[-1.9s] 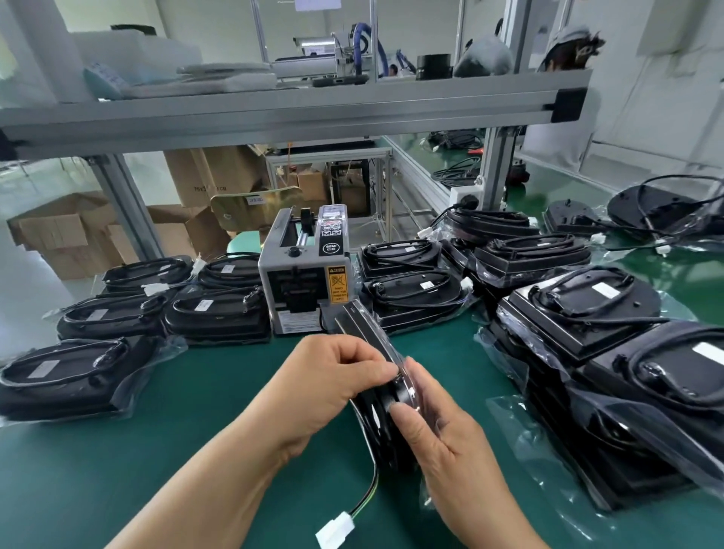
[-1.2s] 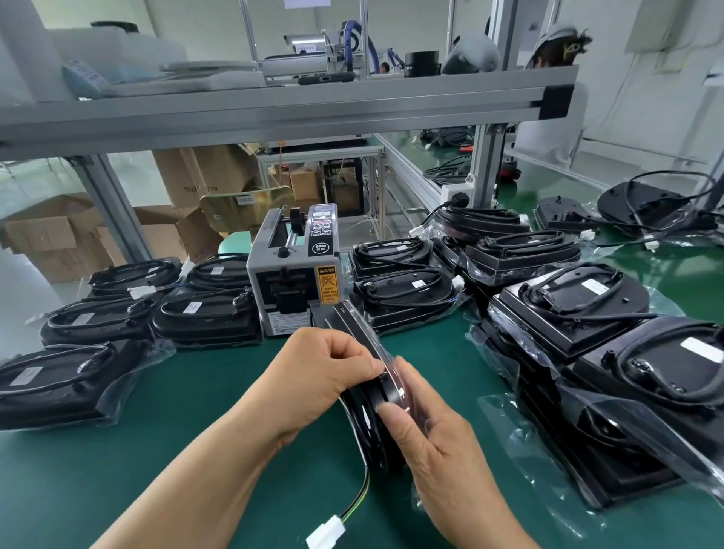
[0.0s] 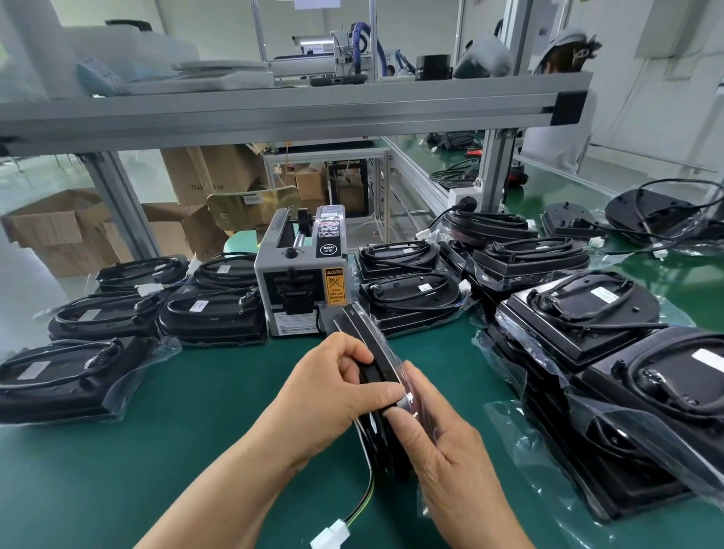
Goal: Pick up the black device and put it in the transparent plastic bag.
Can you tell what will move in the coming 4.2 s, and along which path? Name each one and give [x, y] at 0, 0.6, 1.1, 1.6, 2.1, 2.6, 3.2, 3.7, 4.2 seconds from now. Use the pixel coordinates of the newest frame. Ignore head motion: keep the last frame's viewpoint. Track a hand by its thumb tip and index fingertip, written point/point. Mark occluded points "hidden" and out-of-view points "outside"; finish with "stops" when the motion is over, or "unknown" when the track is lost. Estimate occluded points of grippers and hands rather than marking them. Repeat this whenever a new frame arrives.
black lamp device with cable and clear plastic wrap: [377, 394] [384, 396] [376, 392] [381, 396] [377, 430] stops
left hand: [404, 387]/[373, 358] [406, 393]/[367, 368] [289, 296]/[291, 302] [291, 288]/[284, 291] [342, 337]/[335, 350] [346, 335]/[335, 347] [342, 333]/[336, 343] [341, 337]/[332, 347] [338, 327]/[341, 341]
right hand: [392, 416]/[404, 359] [353, 324]/[364, 320] [346, 329]/[342, 323] [352, 334]/[346, 329] [332, 375]/[326, 371] [333, 376]/[327, 367] stops

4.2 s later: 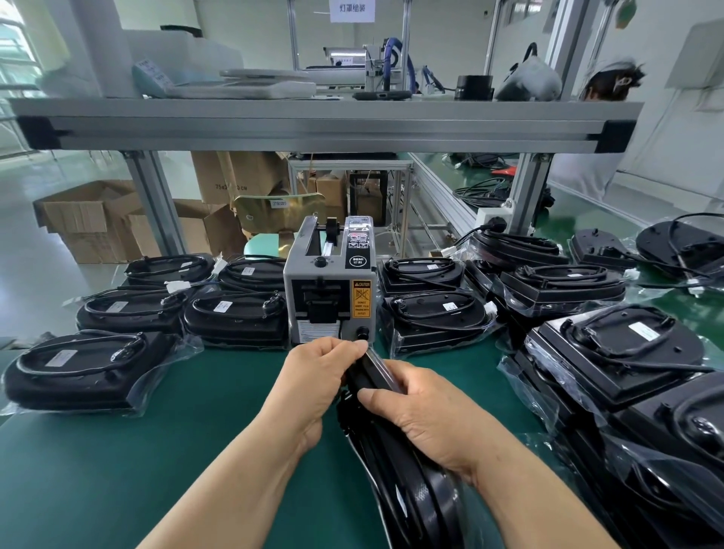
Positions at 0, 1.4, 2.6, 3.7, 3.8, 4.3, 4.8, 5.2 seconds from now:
black lamp device with cable and clear plastic wrap: [400, 455] [409, 413] [445, 418] [436, 418] [433, 419] [424, 428] stops
left hand: [366, 342]/[369, 356] [399, 392]/[361, 315] [443, 416]/[395, 314] [331, 291]/[324, 294] [360, 294]/[344, 304] [431, 371]/[418, 384] [419, 372]/[405, 385] [424, 374]/[404, 363]
right hand: [357, 390]/[352, 378] [404, 441]/[415, 347] [493, 367]/[515, 306] [455, 385]/[447, 339] [470, 371]/[447, 336] [476, 363]/[430, 343] [470, 370]/[423, 344] [467, 373]/[419, 345]

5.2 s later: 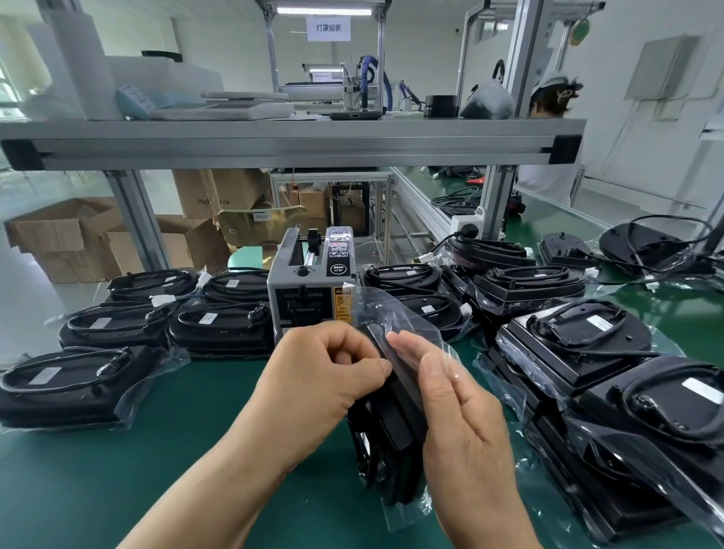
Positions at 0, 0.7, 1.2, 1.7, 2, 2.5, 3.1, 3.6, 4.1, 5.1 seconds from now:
black lamp device with cable and clear plastic wrap: [391, 413] [395, 414] [379, 379] [389, 426] [380, 416] [378, 403] [382, 406] [393, 412] stops
left hand: [397, 366]/[378, 357] [394, 381]/[381, 350] [382, 362]/[376, 314] [403, 465]/[398, 368] [392, 475]/[383, 384] [296, 312]/[305, 317] [326, 300]/[320, 307] [415, 399]/[407, 411] [415, 400]/[406, 415] [418, 401]/[396, 384]
right hand: [431, 361]/[390, 339] [447, 357]/[402, 339] [412, 373]/[399, 334] [393, 418]/[399, 366] [430, 415]/[411, 381] [410, 429]/[402, 396] [406, 430]/[415, 390] [425, 412]/[416, 386] stops

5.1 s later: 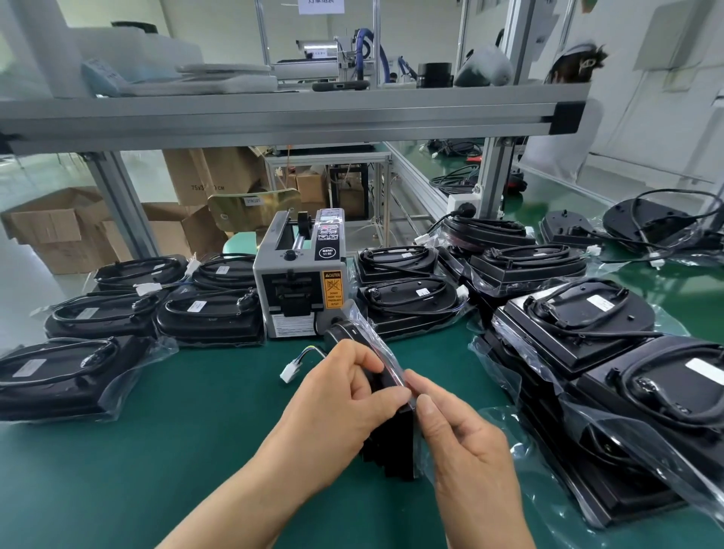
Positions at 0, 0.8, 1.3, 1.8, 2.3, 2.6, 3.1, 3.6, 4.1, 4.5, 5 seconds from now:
left hand: [406, 388]/[383, 371] [391, 385]/[375, 377] [393, 384]/[368, 382] [403, 422]/[383, 411] [395, 423]/[370, 432] [302, 323]/[306, 334] [295, 288]/[296, 293] [357, 323]/[354, 331] [359, 332]/[351, 337] [359, 331]/[351, 336] [358, 327]/[345, 326]
right hand: [414, 400]/[405, 370] [363, 334]/[376, 306] [367, 326]/[377, 329] [354, 323]/[373, 318] [351, 365]/[357, 338] [354, 354]/[370, 340] [354, 341]/[373, 333] [356, 338]/[385, 343] [364, 341]/[378, 346] stops

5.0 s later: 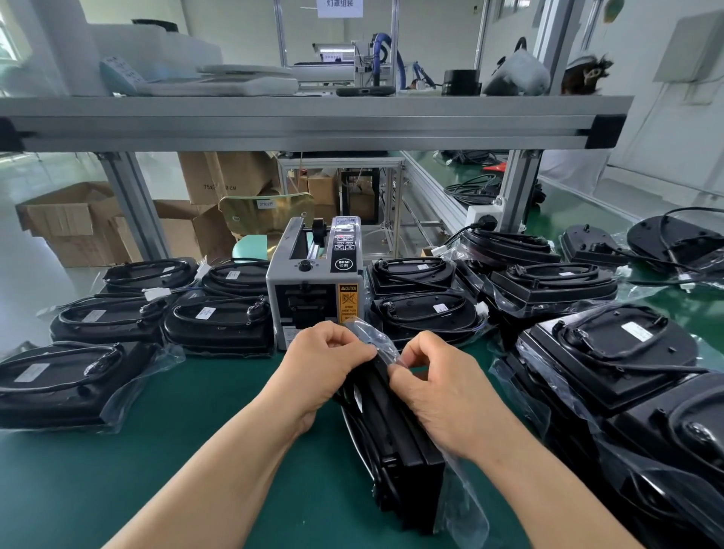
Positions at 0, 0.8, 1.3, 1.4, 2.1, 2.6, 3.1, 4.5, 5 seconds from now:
left hand: [376, 347]/[362, 345] [364, 348]/[369, 349] [369, 354]/[376, 347] [369, 353]/[374, 348] [367, 351]/[368, 351] [367, 341]/[362, 357] [372, 347]/[372, 354] [366, 346]/[363, 346] [338, 305]/[335, 320]

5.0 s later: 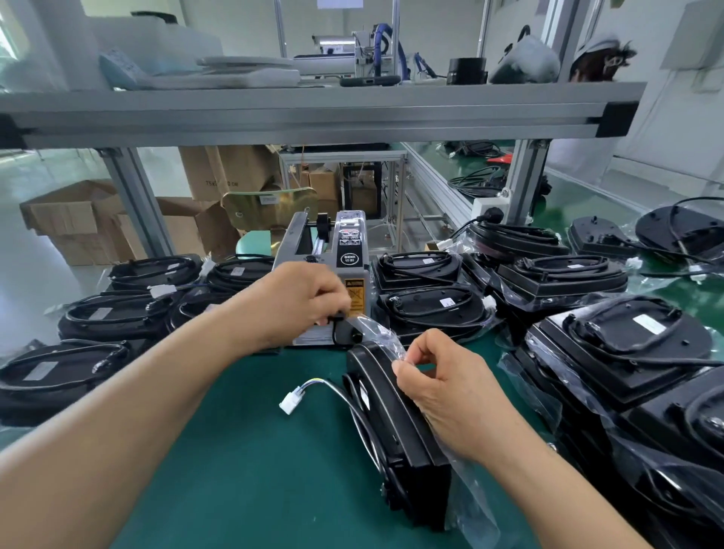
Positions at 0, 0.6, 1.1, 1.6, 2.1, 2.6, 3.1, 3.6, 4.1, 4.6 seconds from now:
black lamp device with cable and clear plastic wrap: [398, 432] [399, 433] [398, 429] [397, 435] [398, 435] [397, 437] [397, 434] [416, 450] [254, 503] [139, 276]
left hand: [345, 300]/[342, 316] [311, 297]/[309, 305] [316, 296]/[312, 296] [382, 350]/[361, 362] [380, 351]/[370, 357] [385, 352]/[368, 357] [385, 342]/[367, 344] [314, 341]/[321, 341] [125, 445]/[194, 428] [38, 255]/[67, 274]
right hand: [396, 360]/[410, 372] [394, 361]/[407, 372] [392, 358]/[405, 371] [396, 352]/[411, 371] [398, 356]/[409, 370] [398, 357]/[409, 371] [398, 355]/[409, 369] [381, 413]/[384, 387] [244, 437]/[211, 397] [99, 313]/[185, 259]

